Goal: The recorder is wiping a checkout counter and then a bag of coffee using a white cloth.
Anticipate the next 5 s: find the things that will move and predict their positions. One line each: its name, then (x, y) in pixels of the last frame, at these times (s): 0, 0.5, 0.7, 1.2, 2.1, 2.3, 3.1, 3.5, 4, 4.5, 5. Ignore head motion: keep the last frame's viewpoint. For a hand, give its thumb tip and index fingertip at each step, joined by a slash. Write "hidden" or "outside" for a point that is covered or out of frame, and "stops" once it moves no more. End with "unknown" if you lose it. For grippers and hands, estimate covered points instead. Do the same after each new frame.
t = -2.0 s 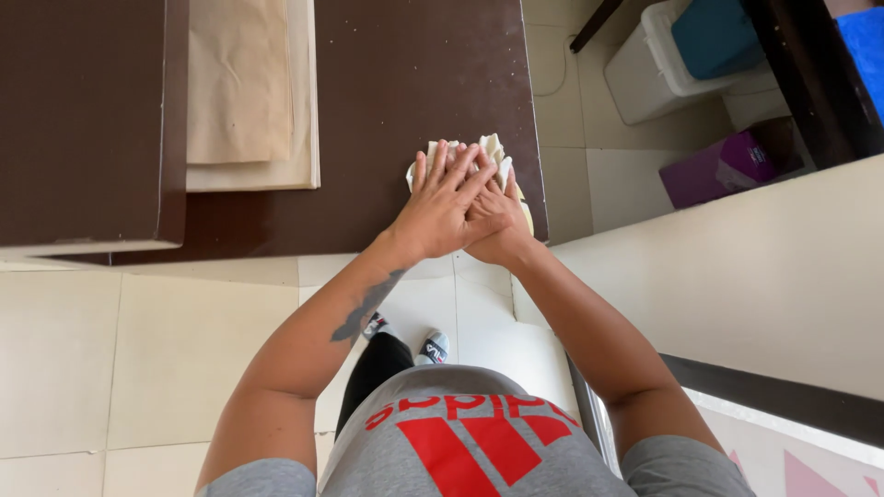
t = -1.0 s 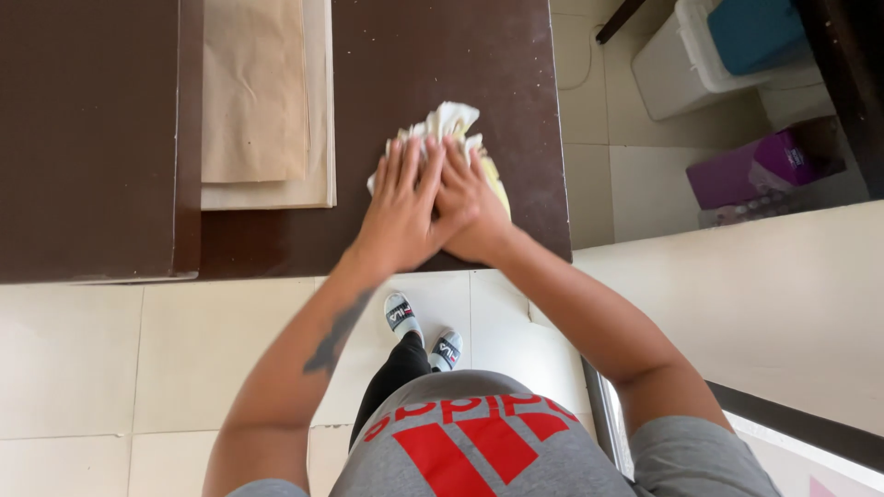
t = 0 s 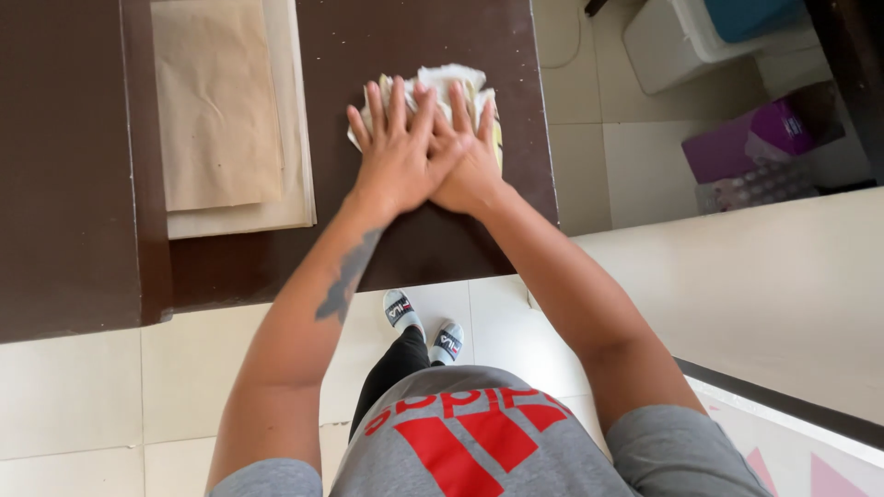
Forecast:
white cloth with yellow print: (431, 119) (507, 210) (505, 166) (491, 65) (478, 238) (469, 241) (536, 241) (478, 258) (273, 284) (334, 277) (492, 227)
left hand: (463, 144)/(429, 90) (547, 255)/(516, 184) (547, 201)/(518, 133) (525, 79)/(496, 24) (520, 282)/(458, 228) (503, 292)/(444, 231) (585, 300)/(532, 232) (509, 319)/(459, 252) (285, 338)/(222, 287) (367, 319)/(303, 272) (535, 252)/(479, 195)
right hand: (408, 162)/(402, 106) (481, 256)/(486, 194) (479, 211)/(485, 148) (470, 106)/(467, 46) (476, 275)/(448, 232) (464, 272)/(436, 233) (533, 270)/(524, 230) (467, 283)/(452, 249) (253, 316)/(215, 287) (338, 315)/(304, 273) (487, 269)/(461, 223)

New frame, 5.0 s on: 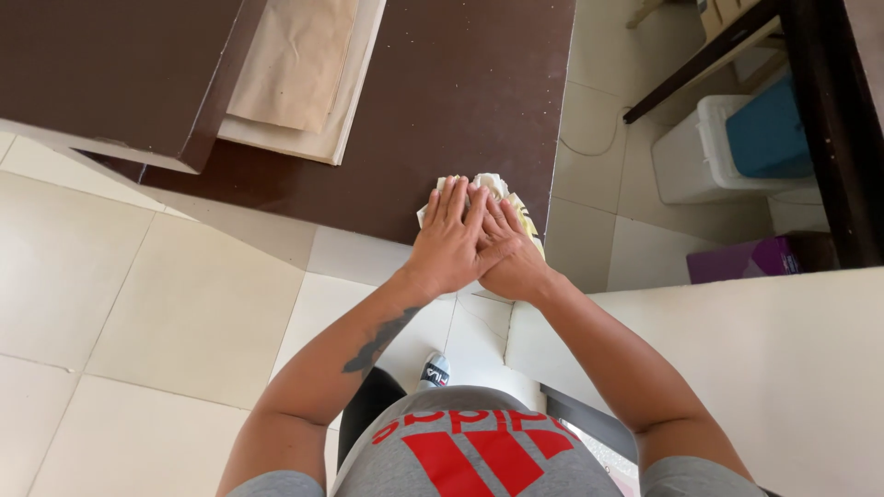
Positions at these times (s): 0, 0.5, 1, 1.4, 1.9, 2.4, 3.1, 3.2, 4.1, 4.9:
white cloth with yellow print: (481, 218) (473, 186) (465, 133) (457, 105) (445, 158) (440, 171) (420, 124) (425, 102) (515, 68) outside
left hand: (511, 247)/(477, 187) (504, 206)/(473, 150) (495, 141)/(464, 92) (487, 107)/(451, 66) (479, 172)/(429, 132) (484, 175)/(422, 143) (472, 125)/(403, 111) (473, 102)/(405, 88) (569, 84)/(504, 53) outside
right hand: (466, 257)/(455, 207) (459, 217)/(454, 166) (450, 162)/(445, 111) (447, 141)/(433, 93) (446, 200)/(420, 158) (455, 216)/(422, 186) (446, 167)/(404, 135) (447, 145)/(408, 112) (531, 116)/(501, 76) outside

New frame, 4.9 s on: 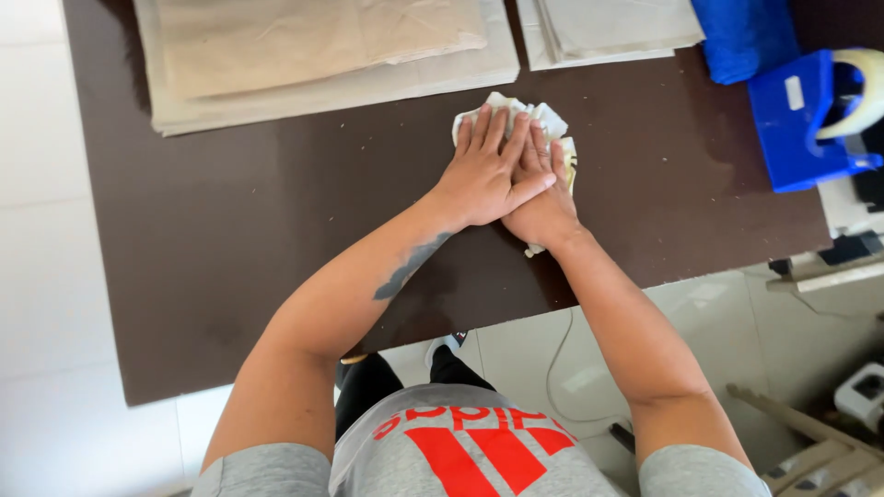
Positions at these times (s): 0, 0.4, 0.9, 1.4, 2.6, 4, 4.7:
white cloth with yellow print: (515, 148) (497, 221) (540, 224) (662, 108) (596, 243) (716, 183) (534, 172)
left hand: (544, 180)/(517, 115) (520, 279)/(491, 202) (570, 281)/(540, 201) (700, 141)/(663, 85) (629, 295)/(581, 228) (750, 221)/(699, 162) (560, 197)/(506, 159)
right hand: (490, 189)/(498, 131) (476, 269)/(481, 209) (519, 267)/(532, 211) (633, 144)/(651, 91) (575, 294)/(571, 241) (687, 231)/(681, 173) (520, 221)/(497, 170)

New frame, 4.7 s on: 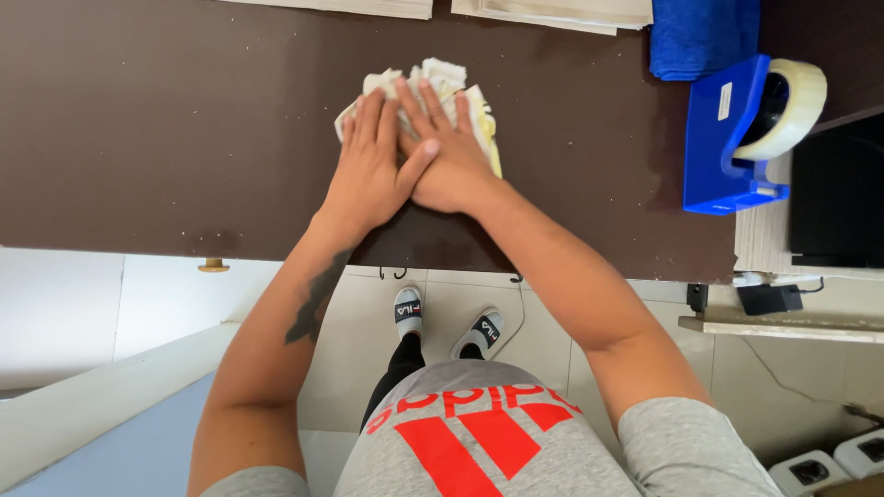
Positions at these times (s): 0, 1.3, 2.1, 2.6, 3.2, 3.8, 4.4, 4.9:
white cloth with yellow print: (420, 119) (485, 190) (328, 165) (484, 199) (607, 203) (620, 125) (614, 154) outside
left hand: (436, 150)/(396, 98) (509, 238)/(467, 166) (366, 203)/(320, 140) (519, 256)/(492, 177) (637, 252)/(622, 183) (639, 162)/(635, 100) (634, 153)/(621, 99) outside
right hand: (396, 168)/(384, 107) (467, 242)/(451, 189) (336, 235)/(316, 170) (450, 258)/(450, 191) (553, 254)/(564, 197) (570, 160)/(586, 96) (580, 172)/(586, 129) outside

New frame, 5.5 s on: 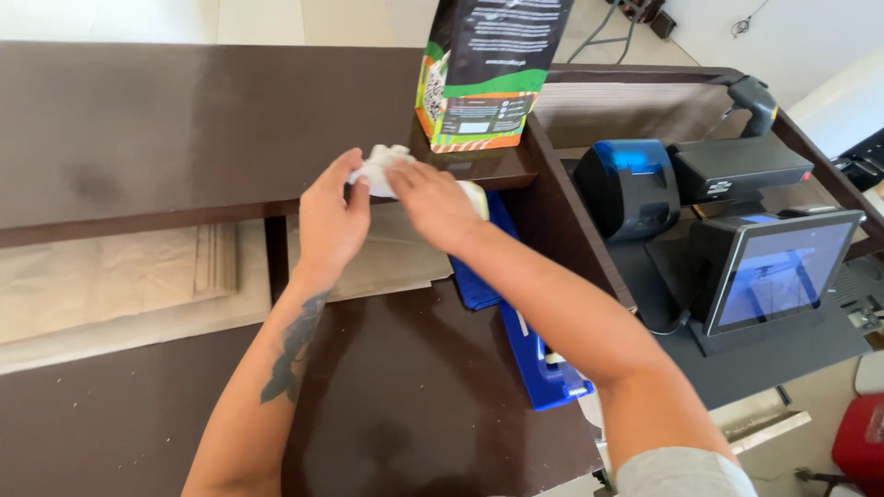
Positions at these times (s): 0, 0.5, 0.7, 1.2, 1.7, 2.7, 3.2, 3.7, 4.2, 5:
white cloth with yellow print: (407, 182) (539, 180) (564, 229) (581, 193) (527, 308) (409, 393) (441, 395) (437, 412) (352, 417) (409, 402)
black coffee bag with yellow label: (490, 58) (495, 34) (500, 45) (449, 156) (392, 359) (380, 338) (376, 346) (372, 345) (293, 389) (295, 367)
left hand: (357, 174)/(354, 149) (454, 108)/(429, 85) (450, 113)/(440, 102) (374, 227)/(368, 213) (333, 442)/(309, 416) (347, 436)/(288, 336) (348, 416)/(294, 337) (337, 404)/(292, 336) (340, 415)/(278, 358) (281, 390)/(249, 345)
right hand: (412, 198)/(393, 170) (555, 213)/(543, 182) (578, 259)/(562, 229) (585, 168)/(566, 145) (527, 319)/(542, 272) (405, 419)/(394, 398) (446, 385)/(447, 348) (448, 397)/(431, 373) (353, 454)/(334, 426) (448, 394)/(433, 353)

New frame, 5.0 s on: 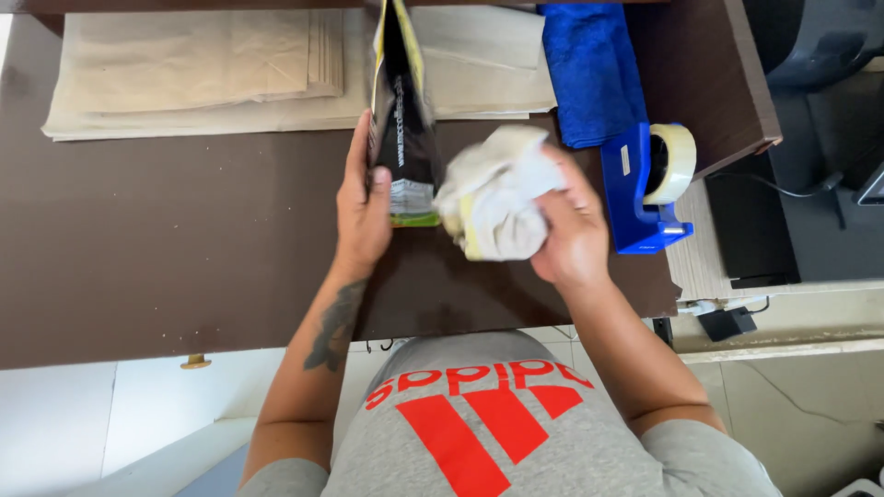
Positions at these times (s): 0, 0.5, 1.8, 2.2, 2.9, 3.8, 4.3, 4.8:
white cloth with yellow print: (497, 195) (457, 175) (444, 175) (461, 121) (534, 57) (405, 214) (490, 212) (468, 229)
black coffee bag with yellow label: (402, 117) (408, 119) (376, 102) (377, 93) (398, 116) (398, 89) (418, 109) (352, 137)
left hand: (381, 167)/(356, 119) (354, 173)/(371, 189) (356, 150)/(328, 118) (352, 141)/(352, 131) (371, 176)/(370, 156) (370, 141)/(350, 106) (390, 193)/(337, 129) (319, 203)/(292, 157)
right hand: (536, 192)/(529, 149) (425, 219)/(430, 182) (449, 207)/(437, 180) (458, 144)/(465, 104) (572, 25)/(588, 17) (412, 251)/(384, 230) (499, 205)/(496, 173) (476, 225)/(462, 196)

